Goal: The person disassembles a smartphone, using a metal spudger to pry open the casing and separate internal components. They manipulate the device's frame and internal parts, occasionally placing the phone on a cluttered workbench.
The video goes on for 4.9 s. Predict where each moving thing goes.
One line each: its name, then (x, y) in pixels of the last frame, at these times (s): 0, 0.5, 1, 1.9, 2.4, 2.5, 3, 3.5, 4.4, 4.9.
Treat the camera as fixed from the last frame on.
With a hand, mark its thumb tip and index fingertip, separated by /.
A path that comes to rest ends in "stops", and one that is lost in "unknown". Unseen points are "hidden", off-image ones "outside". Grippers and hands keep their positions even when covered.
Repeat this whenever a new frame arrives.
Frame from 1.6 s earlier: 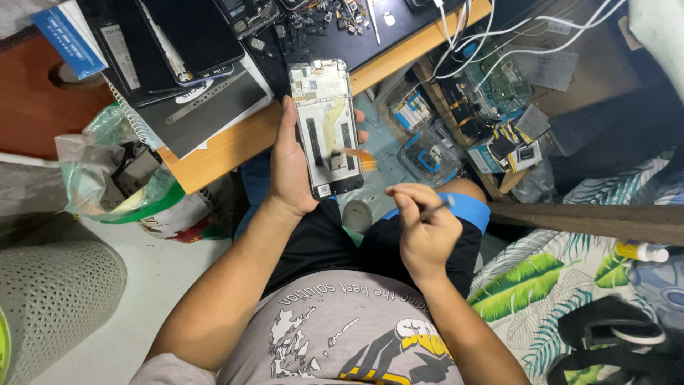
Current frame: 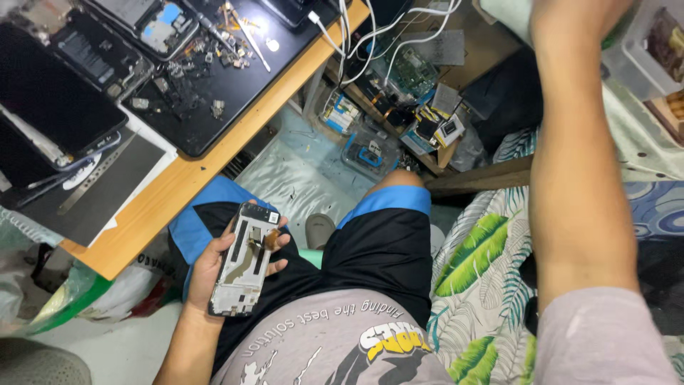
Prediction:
opened smartphone frame: (245, 260) (246, 258) (247, 250) (248, 246) (231, 262) (236, 265) (275, 280) (278, 280) stops
red-capped precision screwdriver: (207, 26) (207, 26) (207, 26) (234, 77) (251, 110) (281, 151) (325, 243) (303, 242) (295, 233) (293, 232)
left hand: (230, 234)/(256, 204) (228, 231)/(255, 202) (230, 224)/(262, 201) (233, 221)/(259, 193) (203, 247)/(224, 197) (208, 250)/(230, 199) (249, 249)/(272, 212) (254, 248)/(272, 210) (257, 245)/(274, 211) (262, 245)/(279, 211)

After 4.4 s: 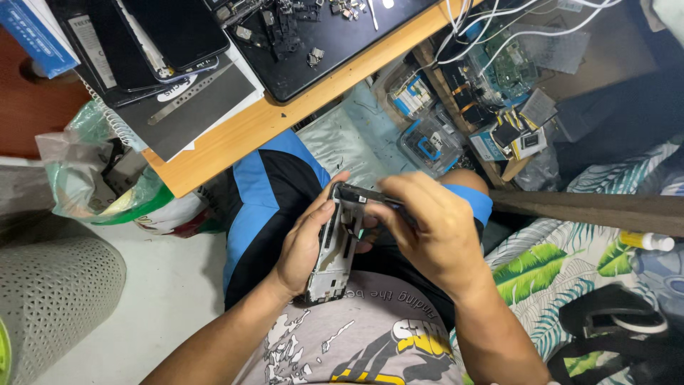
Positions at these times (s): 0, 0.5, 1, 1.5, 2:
red-capped precision screwdriver: (383, 201) (382, 200) (377, 202) (384, 202) (409, 203)
right hand: (378, 205)/(383, 189) (378, 210)/(380, 186) (384, 214)/(385, 193) (385, 215)/(387, 193) (410, 208)/(415, 198)

